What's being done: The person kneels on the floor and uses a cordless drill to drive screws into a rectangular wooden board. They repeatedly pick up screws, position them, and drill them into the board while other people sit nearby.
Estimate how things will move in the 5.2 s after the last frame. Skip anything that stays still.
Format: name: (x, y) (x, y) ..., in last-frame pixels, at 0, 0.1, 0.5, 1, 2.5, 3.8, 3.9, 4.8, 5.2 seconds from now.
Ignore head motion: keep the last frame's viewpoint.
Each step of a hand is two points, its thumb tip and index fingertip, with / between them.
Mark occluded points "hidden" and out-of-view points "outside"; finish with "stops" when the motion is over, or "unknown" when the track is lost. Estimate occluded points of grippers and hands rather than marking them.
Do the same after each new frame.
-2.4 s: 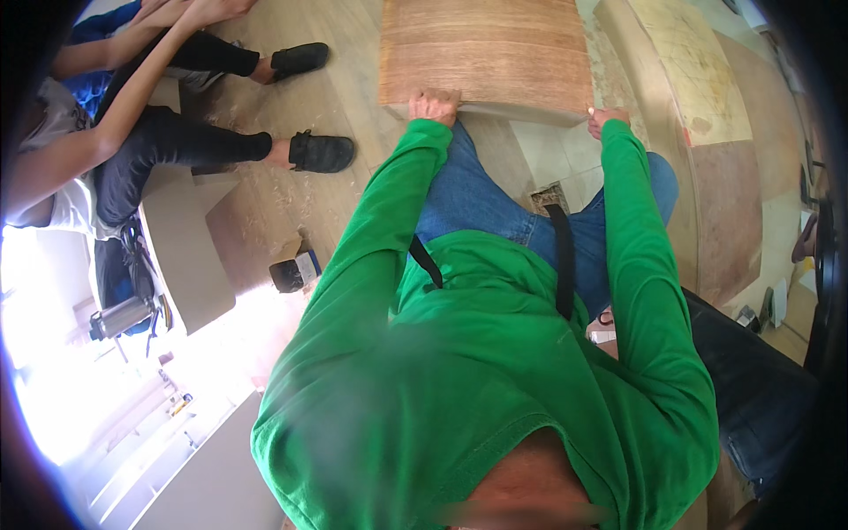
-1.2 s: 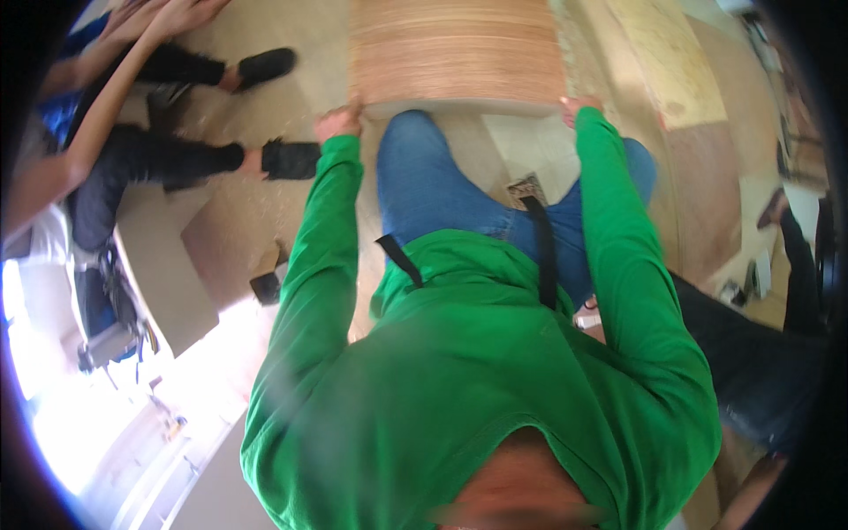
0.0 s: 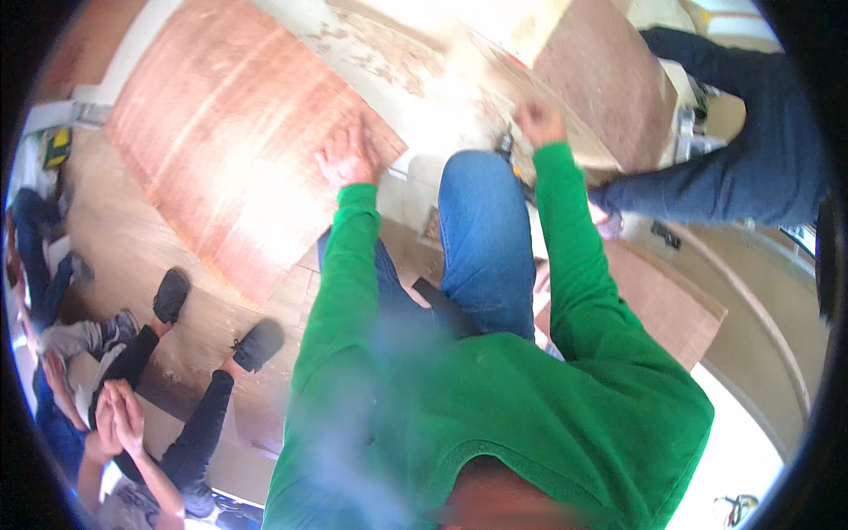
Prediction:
grey and yellow cordless drill: (506, 146) (508, 161) (513, 169) (620, 259) (512, 325) (482, 168) (483, 170) (442, 211) (431, 201)
small black screw: hidden hidden hidden hidden (364, 197) (393, 169) (394, 170) (388, 188) (402, 194)
left hand: (367, 131)/(358, 112) (366, 133)/(357, 114) (367, 132)/(357, 115) (356, 155)/(365, 150) (352, 235)/(366, 234) (373, 153)/(390, 155) (375, 153)/(391, 156) (380, 157)/(392, 159) (392, 162)/(408, 163)
right hand: (515, 105)/(518, 106) (505, 179)/(525, 150) (508, 183)/(516, 164) (596, 252)/(601, 240) (488, 328)/(482, 309) (470, 194)/(466, 181) (470, 198)/(469, 184) (468, 229)/(457, 185) (466, 216)/(456, 178)

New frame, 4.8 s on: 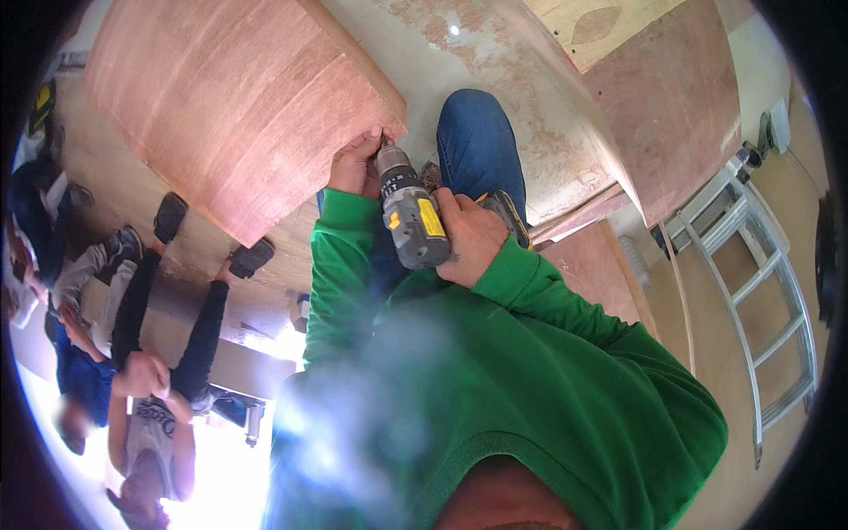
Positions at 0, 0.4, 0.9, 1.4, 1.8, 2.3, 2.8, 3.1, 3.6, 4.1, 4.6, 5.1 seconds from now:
grey and yellow cordless drill: (419, 221) (407, 213) (415, 210) (422, 202) (427, 192) (428, 194) (432, 190) (432, 188) (429, 184) (424, 179) (533, 162) (474, 224)
small black screw: (384, 136) (398, 145) (413, 150) (415, 146) (415, 142) (405, 131) (409, 131) (408, 131) (407, 129) (406, 125) hidden hidden
left hand: (373, 127)/(385, 131) (386, 131)/(404, 133) (395, 135)/(409, 137) (396, 132)/(409, 137) (394, 128)/(408, 138) (378, 129)/(391, 148) (382, 130)/(394, 147) (389, 132)/(400, 149) (386, 131)/(400, 147) (380, 125)/(393, 141) (389, 105)/(371, 114) (305, 216)/(310, 209)
right hand: (438, 248)/(439, 201) (435, 247)/(439, 197) (440, 248)/(444, 193) (443, 242)/(446, 190) (442, 233)/(449, 180) (441, 234)/(449, 182) (442, 232)/(449, 175) (439, 228)/(447, 176) (435, 219)/(441, 174) (449, 207)/(446, 165) (522, 186)/(530, 163) (489, 239)/(489, 214)

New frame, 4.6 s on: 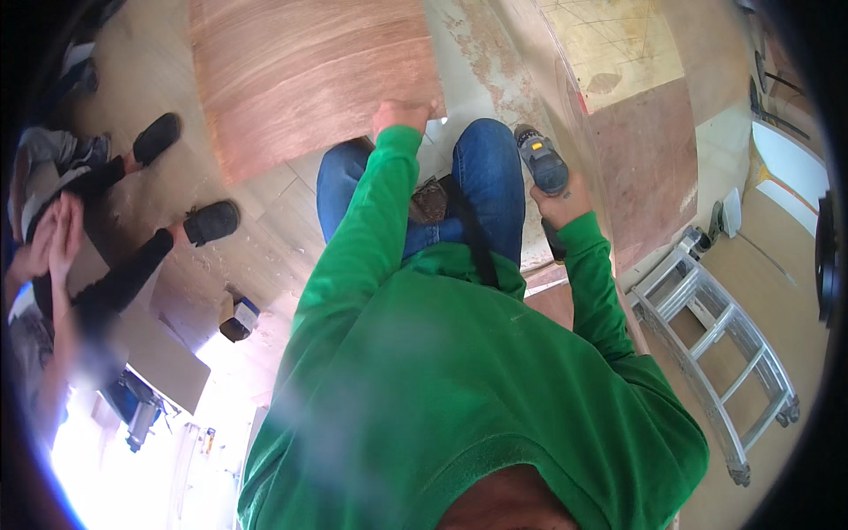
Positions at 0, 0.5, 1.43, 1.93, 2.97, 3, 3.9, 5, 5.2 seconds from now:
grey and yellow cordless drill: (545, 170) (471, 232) (464, 219) (465, 215) (459, 207) (460, 207) (460, 202) (274, 176) (279, 171)
left hand: (429, 105)/(405, 113) (299, 185)/(304, 183) (240, 156)/(240, 153) (244, 153)/(246, 153) (277, 156)/(280, 163) (277, 155)/(281, 162) (272, 157)/(274, 161) (277, 147)/(274, 143) (280, 147)/(276, 143)
right hand: (532, 188)/(540, 172) (482, 250)/(488, 224) (474, 240)/(477, 211) (473, 234)/(475, 203) (466, 229)/(464, 201) (466, 228)/(465, 201) (469, 225)/(469, 197) (277, 194)/(290, 184) (281, 188)/(295, 179)

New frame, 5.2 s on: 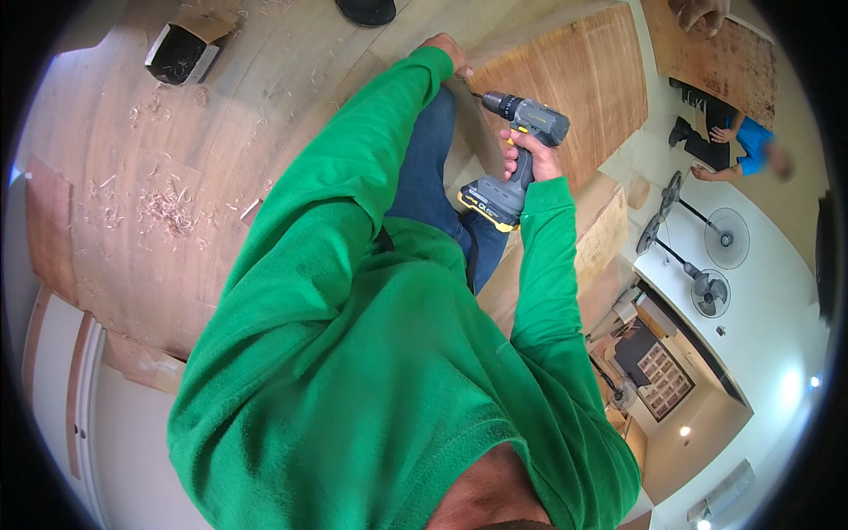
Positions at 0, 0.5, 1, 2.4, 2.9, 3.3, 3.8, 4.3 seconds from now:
grey and yellow cordless drill: (529, 130) (525, 136) (524, 152) (523, 164) (521, 188) (520, 198) (509, 191) (505, 176)
left hand: (464, 74)/(464, 67) (469, 85)/(470, 72) (475, 68)/(472, 55) (460, 95)/(458, 82) (421, 68)/(420, 63) (465, 100)/(456, 99) (465, 94)/(469, 96) (460, 93)/(470, 97)
right hand: (515, 132)/(505, 134) (511, 140)/(502, 141) (510, 155)/(503, 156) (505, 167)/(498, 166) (503, 191)/(498, 184) (496, 197)/(499, 185) (486, 198)/(493, 181) (483, 184)/(485, 177)

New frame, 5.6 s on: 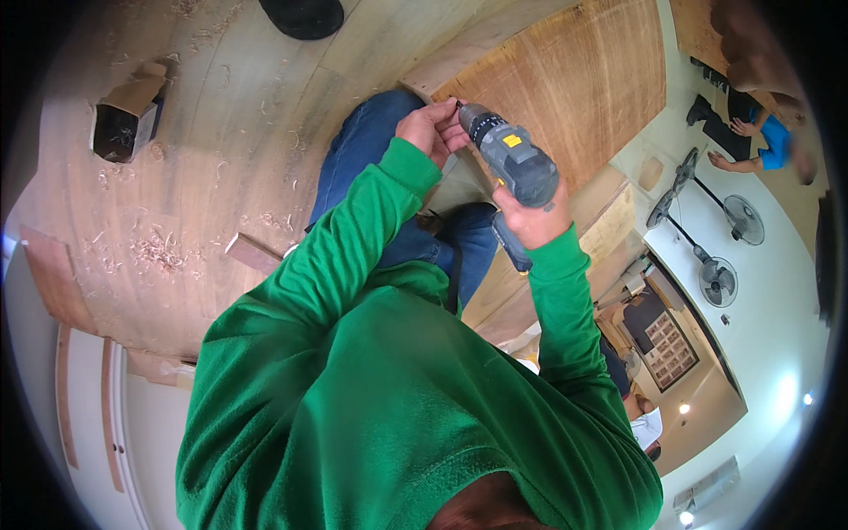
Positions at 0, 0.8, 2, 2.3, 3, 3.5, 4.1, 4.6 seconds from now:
grey and yellow cordless drill: (517, 162) (531, 141) (520, 133) (518, 132) (510, 125) (497, 140) (487, 241) (485, 237)
small black screw: (458, 103) (451, 95) (446, 93) (446, 93) (445, 91) hidden hidden hidden
left hand: (448, 99)/(465, 104) (449, 108)/(450, 88) (433, 107)/(430, 87) (433, 107)/(430, 90) (436, 107)/(436, 91) (333, 80)/(327, 68) (130, 97)/(124, 107) (120, 104)/(118, 106)
right hand: (496, 186)/(503, 179) (508, 163)/(505, 145) (505, 156)/(511, 143) (503, 160)/(508, 140) (509, 158)/(509, 135) (484, 163)/(489, 147) (468, 251)/(473, 246) (465, 249)/(471, 249)

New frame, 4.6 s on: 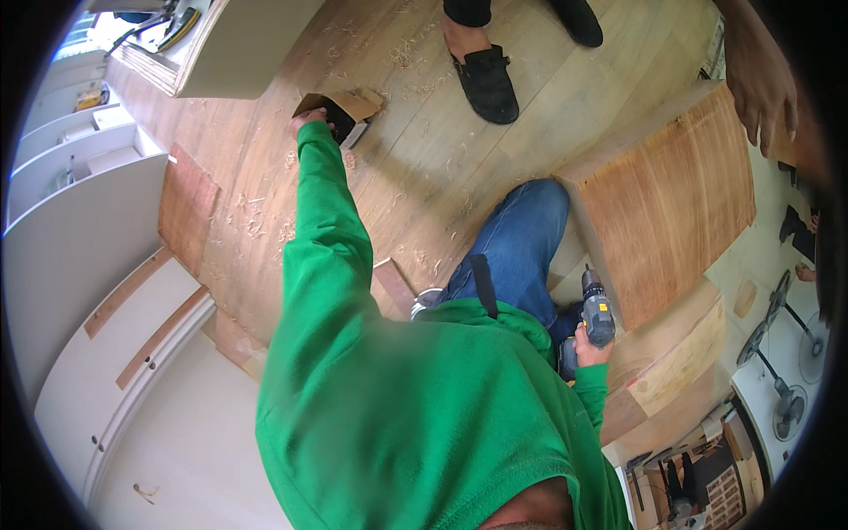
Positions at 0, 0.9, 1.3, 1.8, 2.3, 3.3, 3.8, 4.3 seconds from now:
grey and yellow cordless drill: (596, 317) (589, 342) (599, 361) (593, 352) (596, 343) (594, 378) (600, 370) (620, 367)
small black screw: hidden hidden (560, 315) (565, 336) (570, 330) (607, 305) (605, 302) (612, 312)
left hand: (324, 110)/(321, 111) (474, 176)/(479, 179) (559, 314)/(556, 314) (570, 330)/(563, 334) (574, 335)/(572, 331) (611, 297)/(609, 302) (608, 294)/(605, 302) (613, 311)/(613, 315)
right hand: (578, 324)/(582, 326) (572, 350)/(584, 341) (582, 355)/(587, 351) (573, 349)/(573, 349) (578, 334)/(577, 337) (581, 373)/(586, 365) (586, 367)/(589, 359) (608, 367)/(609, 363)

